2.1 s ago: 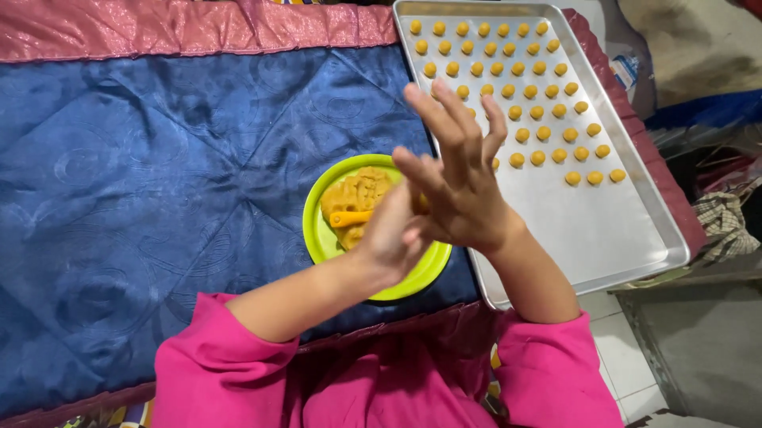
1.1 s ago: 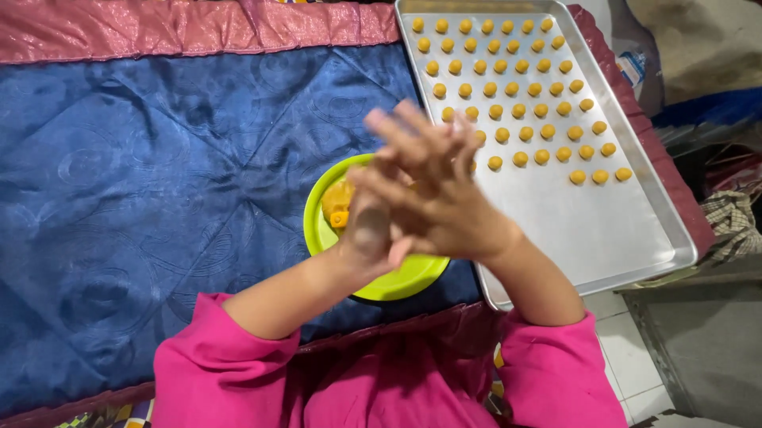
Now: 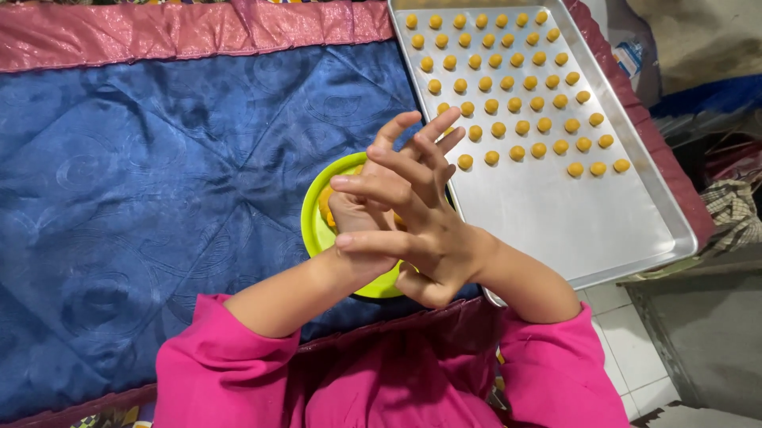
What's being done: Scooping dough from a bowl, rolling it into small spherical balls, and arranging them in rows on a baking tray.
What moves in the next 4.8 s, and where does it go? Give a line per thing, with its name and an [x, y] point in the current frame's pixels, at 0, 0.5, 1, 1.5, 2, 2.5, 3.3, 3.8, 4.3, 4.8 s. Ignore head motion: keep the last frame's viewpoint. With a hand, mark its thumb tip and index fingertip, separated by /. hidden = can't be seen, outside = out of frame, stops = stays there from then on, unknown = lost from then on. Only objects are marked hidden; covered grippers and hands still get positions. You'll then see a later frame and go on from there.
yellow dough ball: [399, 221] hidden hidden hidden hidden [379, 176] [441, 162] [440, 180] [432, 185] [428, 185]
left hand: [368, 159]/[414, 120] [403, 157]/[429, 132] [409, 204]/[440, 159] [420, 235]/[470, 158] [387, 169]/[423, 124] [369, 125]/[411, 107] [436, 174]/[458, 126] [434, 213]/[456, 135] [434, 213]/[461, 153] [432, 206]/[451, 150]
right hand: [392, 269]/[337, 237] [371, 256]/[336, 167] [384, 331]/[322, 254] [393, 239]/[357, 150] [380, 253]/[351, 185] [381, 201]/[376, 157] [404, 183]/[440, 120] [425, 169]/[448, 159] [420, 178]/[438, 176] [418, 174]/[427, 174]

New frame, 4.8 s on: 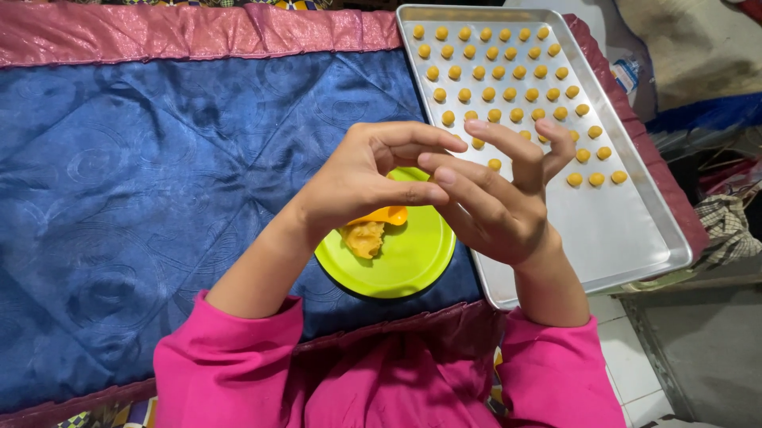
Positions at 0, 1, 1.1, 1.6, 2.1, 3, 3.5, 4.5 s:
left hand: [438, 203]/[457, 150] [429, 206]/[450, 159] [429, 207]/[449, 157] [429, 214]/[465, 156] [431, 205]/[459, 158] [419, 205]/[466, 134] [439, 203]/[465, 135] [444, 214]/[463, 131]
right hand: [425, 173]/[435, 172] [425, 172]/[426, 178] [421, 172]/[429, 186] [414, 185]/[434, 188] [416, 179]/[437, 184] [418, 195]/[448, 164] [422, 176]/[440, 167] [424, 188]/[447, 175]

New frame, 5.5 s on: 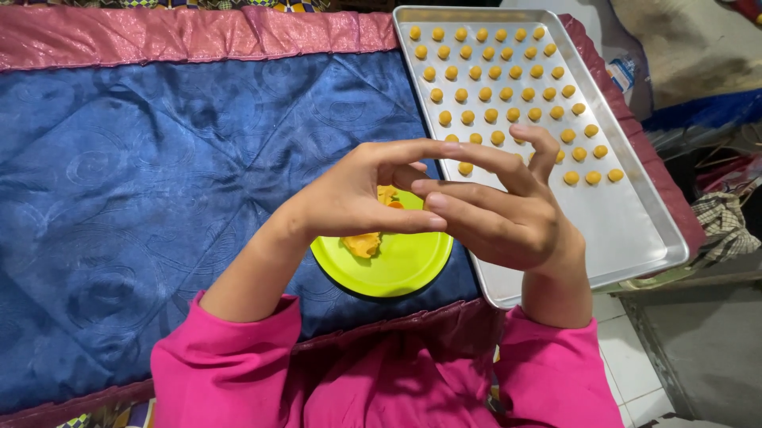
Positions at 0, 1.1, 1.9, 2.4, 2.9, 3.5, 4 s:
yellow dough ball: hidden [443, 216] [562, 171] [557, 174] [550, 174] [540, 172] [540, 172]
orange measuring spoon: [394, 206] [394, 206] [394, 206] [394, 206] [394, 206] [371, 213] [370, 216]
left hand: [434, 225]/[459, 158] [438, 232]/[468, 162] [451, 282]/[485, 212] [456, 279]/[486, 215] [457, 281]/[485, 222] [362, 224]/[365, 201] [354, 221]/[353, 215]
right hand: [432, 197]/[429, 196] [438, 219]/[433, 196] [558, 177]/[562, 169] [552, 180]/[558, 169] [539, 175]/[532, 163] [488, 174]/[475, 156] [382, 207]/[364, 168]

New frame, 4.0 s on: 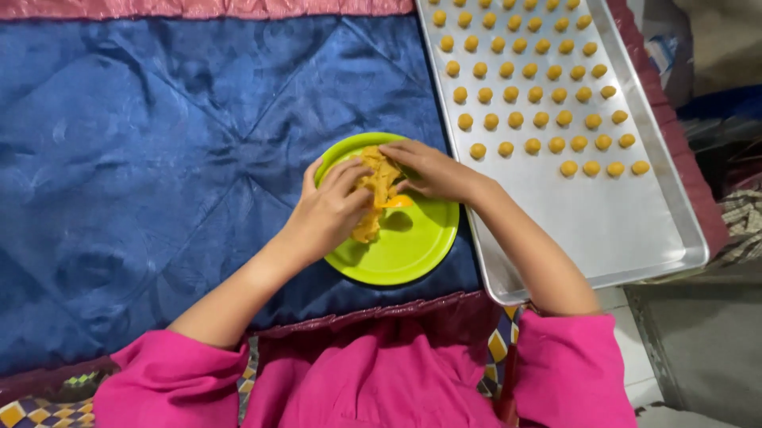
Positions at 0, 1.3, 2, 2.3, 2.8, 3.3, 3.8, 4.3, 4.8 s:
orange measuring spoon: [383, 202] [358, 170] stops
small piece of yellow dough: hidden [400, 174] [427, 146] [424, 155] [432, 137] [440, 139] [440, 140] [428, 150] [428, 151]
left hand: [365, 205]/[365, 199] [352, 178]/[352, 170] stops
right hand: [396, 192]/[380, 148] [406, 178]/[394, 154] [430, 148]/[437, 103] [429, 153]/[412, 138] [427, 158]/[426, 120] [439, 143]/[424, 138] [437, 138]/[424, 130] [423, 177]/[411, 123] [425, 152]/[413, 144]

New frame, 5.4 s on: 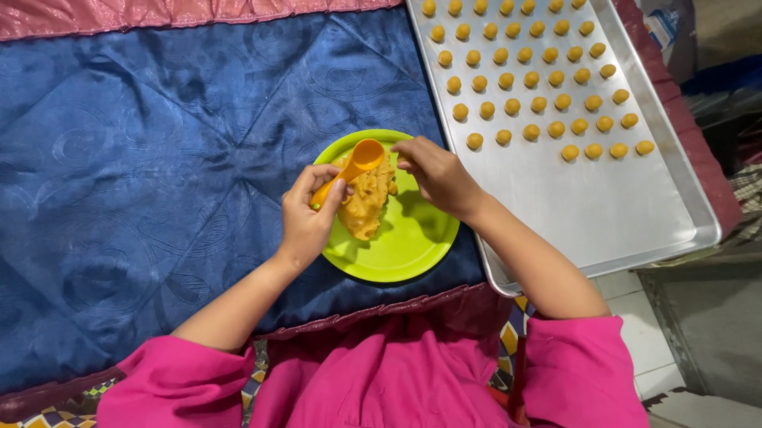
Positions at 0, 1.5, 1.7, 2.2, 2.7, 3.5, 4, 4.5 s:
small piece of yellow dough: [404, 159] hidden hidden hidden [406, 165] [404, 166] [403, 172] [399, 179]
right hand: [399, 160]/[389, 145] [398, 167]/[390, 161] [401, 162]/[391, 161] [393, 175]/[384, 152] [398, 172]/[389, 154] [400, 168]/[391, 156] [397, 175]/[388, 161] [396, 186]/[384, 165]

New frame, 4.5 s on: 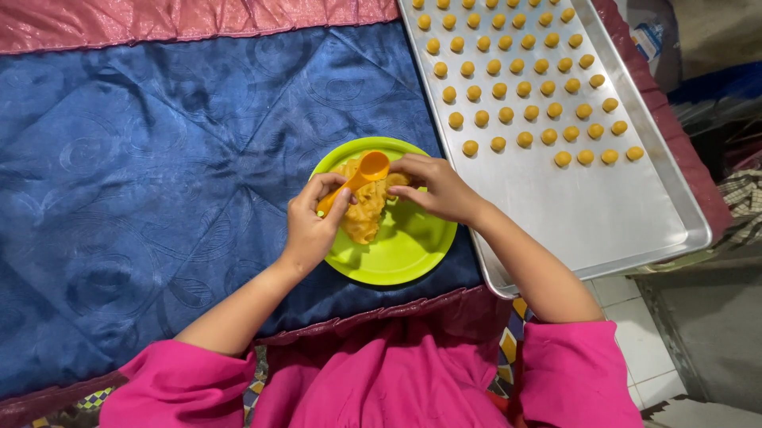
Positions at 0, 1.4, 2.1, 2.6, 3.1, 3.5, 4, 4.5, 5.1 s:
small piece of yellow dough: [396, 182] [404, 169] [406, 172] hidden hidden hidden [410, 165] [417, 161] [394, 178]
right hand: [394, 189]/[382, 168] [402, 172]/[390, 162] [400, 180]/[385, 148] [397, 174]/[391, 151] [399, 174]/[387, 163] [404, 166]/[389, 152] [398, 172]/[394, 145] [406, 168]/[404, 139] [389, 185]/[386, 169]

